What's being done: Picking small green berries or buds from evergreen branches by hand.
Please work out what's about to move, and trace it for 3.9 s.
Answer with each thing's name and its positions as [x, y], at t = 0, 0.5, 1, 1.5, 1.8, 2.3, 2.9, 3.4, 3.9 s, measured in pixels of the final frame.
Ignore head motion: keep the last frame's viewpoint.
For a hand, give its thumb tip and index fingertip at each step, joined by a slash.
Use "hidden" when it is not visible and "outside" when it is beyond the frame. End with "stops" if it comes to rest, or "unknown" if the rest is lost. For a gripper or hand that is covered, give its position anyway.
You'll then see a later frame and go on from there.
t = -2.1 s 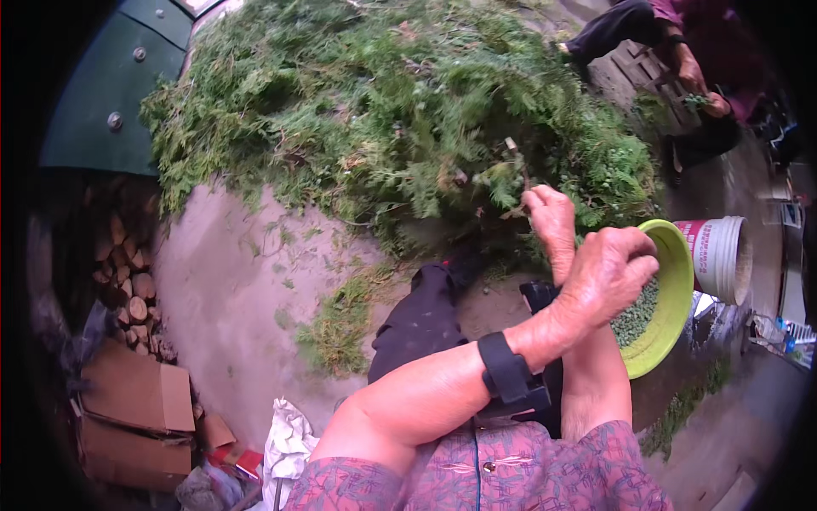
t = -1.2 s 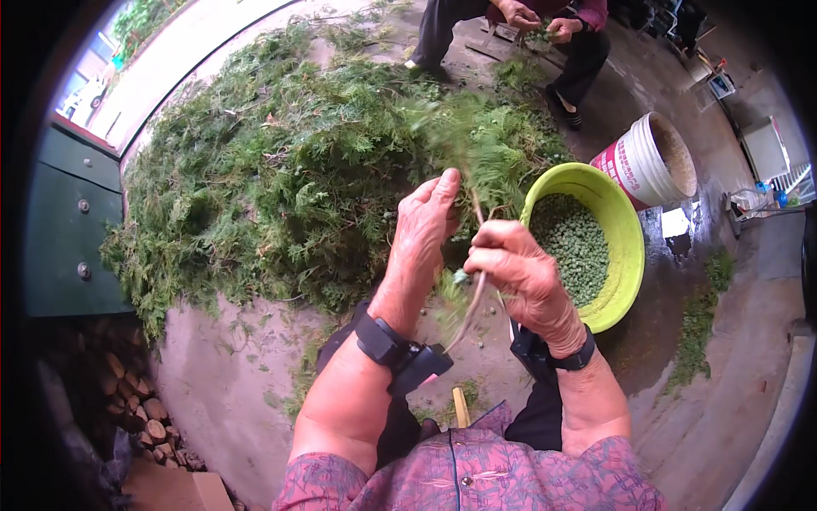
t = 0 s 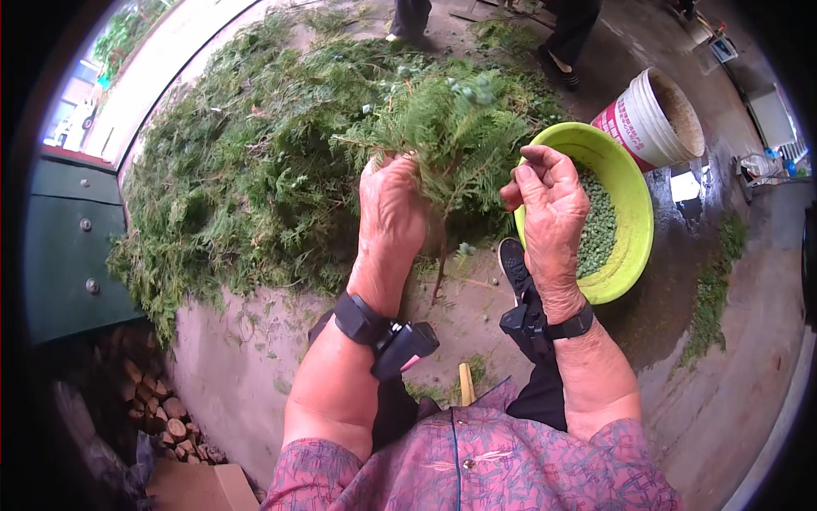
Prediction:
evergreen branch with berries: [434, 153] [371, 159] [358, 182] [365, 175] [380, 174] [442, 153] [423, 140] [445, 154] [460, 168]
handful of green berries: hidden hidden [487, 184] [495, 180] [514, 167] hidden hidden hidden hidden
left hand: [425, 170]/[430, 154] [340, 141]/[360, 118] [331, 141]/[373, 98] [360, 143]/[403, 110] [388, 152]/[415, 150] [438, 145]/[438, 142] [415, 191]/[425, 157] [450, 185]/[458, 167] [488, 170]/[479, 156]
right hand: [519, 168]/[523, 152] [477, 204]/[484, 227] [474, 196]/[470, 192] [503, 173]/[493, 169] [529, 165]/[513, 168] [519, 197]/[516, 183] [561, 133]/[544, 115] [527, 150]/[526, 129] [510, 163]/[509, 147]

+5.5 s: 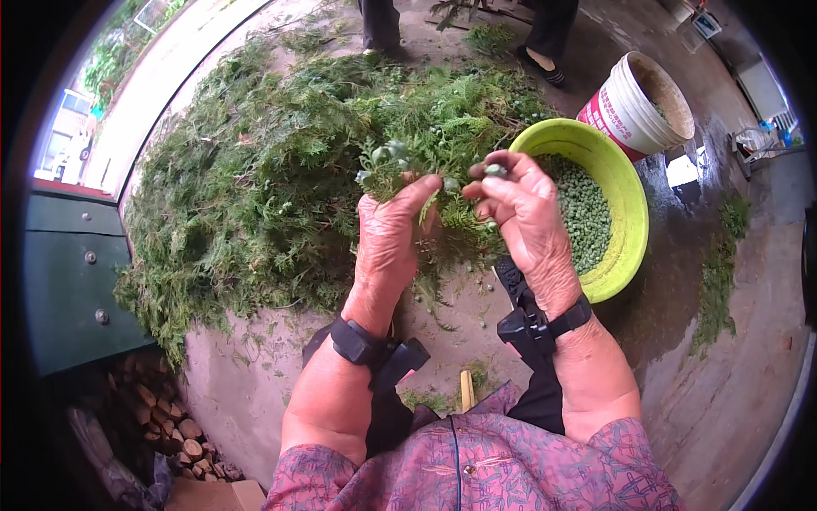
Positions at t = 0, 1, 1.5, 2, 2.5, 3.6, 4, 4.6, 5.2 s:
evergreen branch with berries: [419, 198] [442, 213] [444, 213] [431, 196] [425, 196] [326, 191] [320, 184] [399, 194] [446, 181]
handful of green berries: [494, 171] hidden hidden hidden [514, 169] [446, 275] hidden hidden hidden
left hand: [433, 179]/[425, 181] [457, 208]/[457, 198] [454, 224]/[461, 187] [443, 184]/[441, 185] [452, 189]/[451, 195] [312, 156]/[313, 163] [302, 162]/[303, 166] [397, 158]/[400, 158] [437, 169]/[424, 145]
right hand: [486, 176]/[487, 160] [492, 171]/[474, 166] [470, 183]/[463, 167] [459, 185]/[458, 177] [514, 154]/[507, 149] [442, 281]/[437, 275] [455, 229]/[450, 225] [427, 227]/[431, 173] [466, 196]/[461, 179]

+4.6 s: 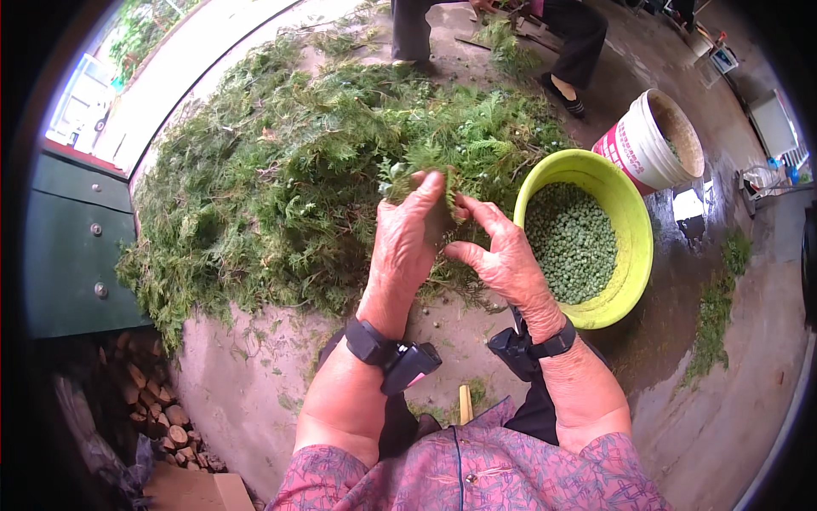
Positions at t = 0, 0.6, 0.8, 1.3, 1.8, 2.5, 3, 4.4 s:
evergreen branch with berries: [431, 211] [475, 203] [468, 216] [465, 219] [461, 243] [469, 241] [453, 232] [408, 227]
left hand: [434, 177]/[435, 176] [472, 192]/[459, 167] [463, 190]/[462, 172] [477, 203]/[484, 193] [488, 216]/[486, 220] [491, 213]/[492, 217] [483, 213]/[481, 214] [368, 168]/[386, 180]
right hand: [454, 244]/[462, 194] [491, 218]/[487, 202] [479, 223]/[476, 207] [530, 182]/[523, 169] [499, 210]/[502, 199] [501, 204]/[502, 197] [523, 188]/[521, 174] [511, 218]/[505, 218]

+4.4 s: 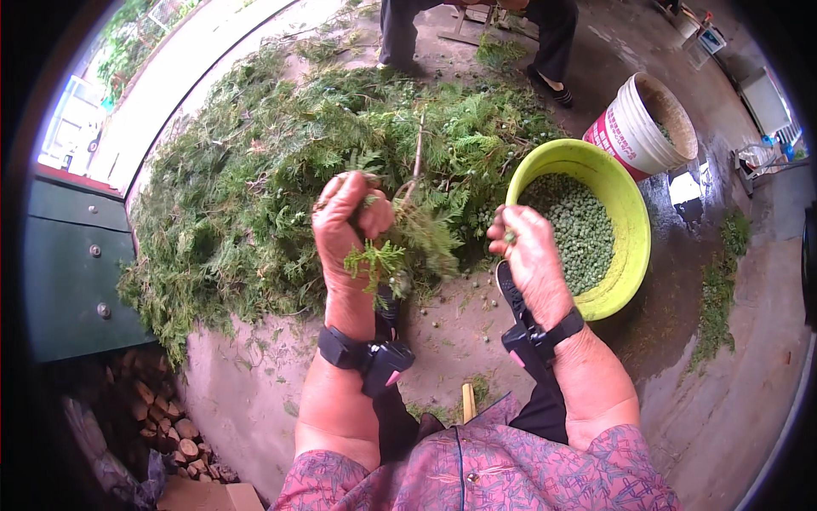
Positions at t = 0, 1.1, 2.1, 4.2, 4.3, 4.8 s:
evergreen branch with berries: [389, 230] [474, 186] [454, 181] [444, 200] [455, 204] [465, 213]
left hand: [344, 174]/[364, 185] [332, 166]/[348, 162] [446, 193]/[422, 164] [459, 201]/[467, 198] [467, 210]/[476, 203] [470, 219]/[466, 229]
right hand: [500, 213]/[493, 213] [497, 187]/[498, 158] [523, 204]/[523, 187] [480, 213]/[480, 201] [480, 210]/[484, 193] [475, 213]/[479, 206]

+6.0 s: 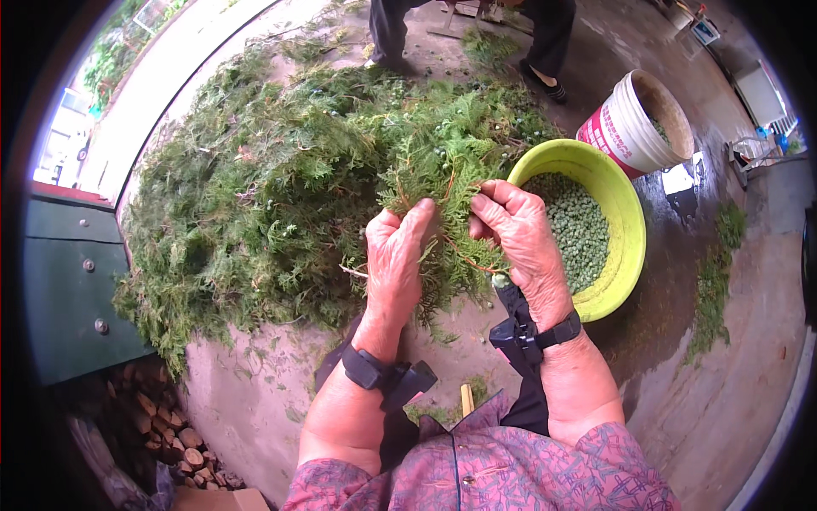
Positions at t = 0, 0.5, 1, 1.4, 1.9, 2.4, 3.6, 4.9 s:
evergreen branch with berries: [434, 211] [428, 211] [404, 208] [429, 221] [424, 218] [421, 224] [410, 224] [421, 232]
handful of green berries: hidden hidden hidden hidden hidden hidden [469, 231] [478, 211]
left hand: [426, 204]/[435, 204] [455, 238]/[440, 199] [422, 212]/[405, 198] [467, 233]/[456, 211] [460, 222]/[449, 204] [444, 221]/[444, 208] [428, 213]/[426, 202] [435, 227]/[446, 232]
right hand: [475, 198]/[468, 186] [500, 182]/[489, 178] [500, 180]/[473, 178] [491, 182]/[476, 178] [474, 193]/[469, 198] [457, 212]/[452, 196] [451, 220]/[461, 206] [492, 183]/[472, 184]

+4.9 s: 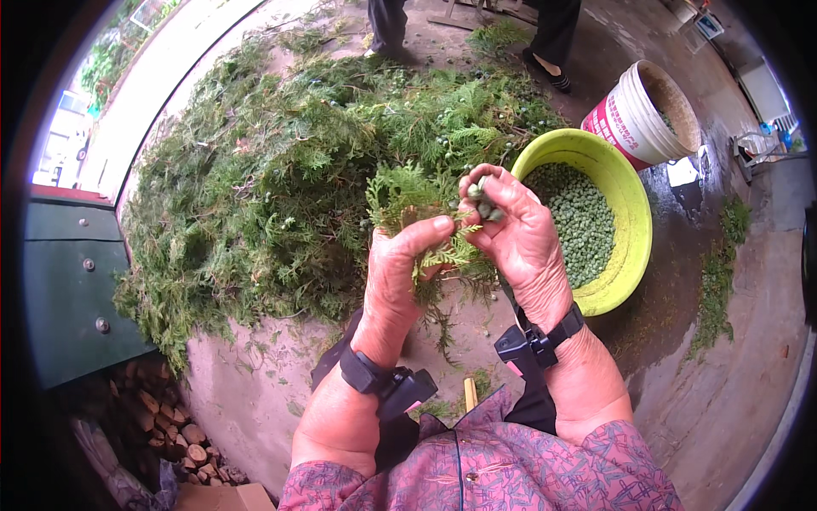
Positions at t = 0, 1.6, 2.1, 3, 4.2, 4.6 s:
evergreen branch with berries: [424, 224] [362, 235] [344, 239] [403, 208] [388, 198] [388, 199]
handful of green berries: [484, 202] hidden [525, 144] hidden hidden hidden
left hand: [439, 218]/[451, 223] [275, 192]/[302, 183] [250, 207]/[269, 195] [400, 188]/[423, 186] [415, 191]/[424, 200] [426, 197]/[424, 210]
right hand: [499, 172]/[478, 173] [455, 257]/[448, 256] [557, 168]/[541, 144] [437, 235]/[427, 210] [476, 221]/[486, 180] [475, 216]/[474, 193]

